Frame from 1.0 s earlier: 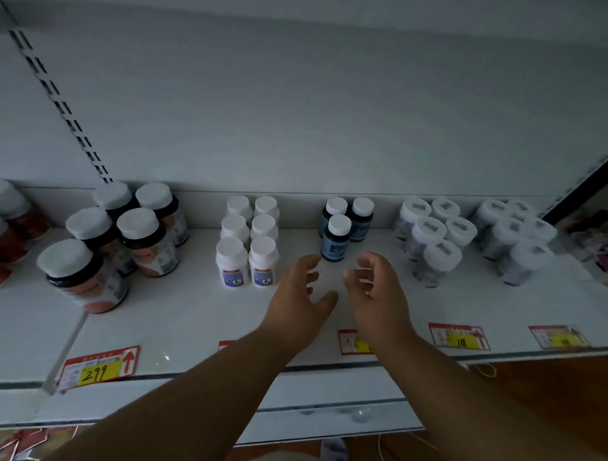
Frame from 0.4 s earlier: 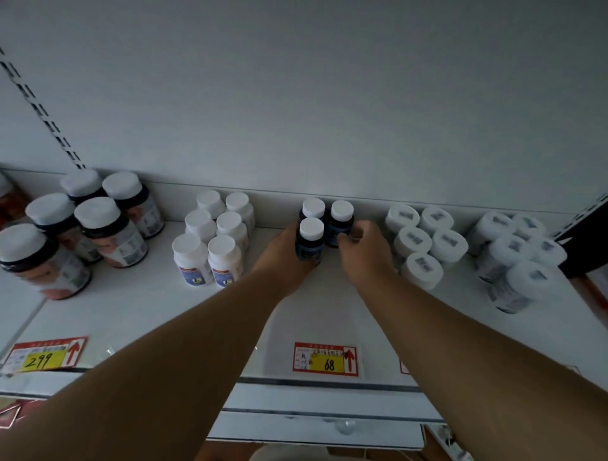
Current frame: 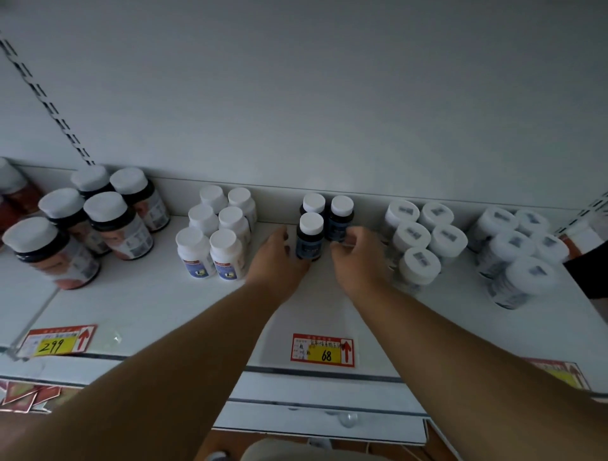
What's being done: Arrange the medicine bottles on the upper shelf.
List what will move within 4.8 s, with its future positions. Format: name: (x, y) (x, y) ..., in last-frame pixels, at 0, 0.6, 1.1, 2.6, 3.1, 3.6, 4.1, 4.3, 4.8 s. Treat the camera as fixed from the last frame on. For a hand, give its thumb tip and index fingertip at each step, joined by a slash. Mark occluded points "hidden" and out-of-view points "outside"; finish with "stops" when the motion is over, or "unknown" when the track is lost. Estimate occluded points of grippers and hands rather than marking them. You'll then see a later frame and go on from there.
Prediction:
white medicine bottle with barcode sticker on lid: (416, 270) (416, 270) (416, 270) (407, 270) (393, 273) stops
left hand: (311, 257)/(288, 228) (345, 337)/(341, 293) (381, 257)/(363, 240) (404, 281)/(401, 267) (417, 307)/(423, 295) (479, 308)/(473, 290) (501, 236)/(476, 225) (518, 237)/(502, 223) (494, 272)/(488, 257)
right hand: (338, 239)/(341, 234) (364, 314)/(368, 304) (460, 267)/(458, 269) (417, 290)/(422, 267) (438, 295)/(443, 276) (515, 312)/(512, 325) (556, 241)/(544, 233) (545, 237)/(535, 223) (557, 262)/(554, 256)

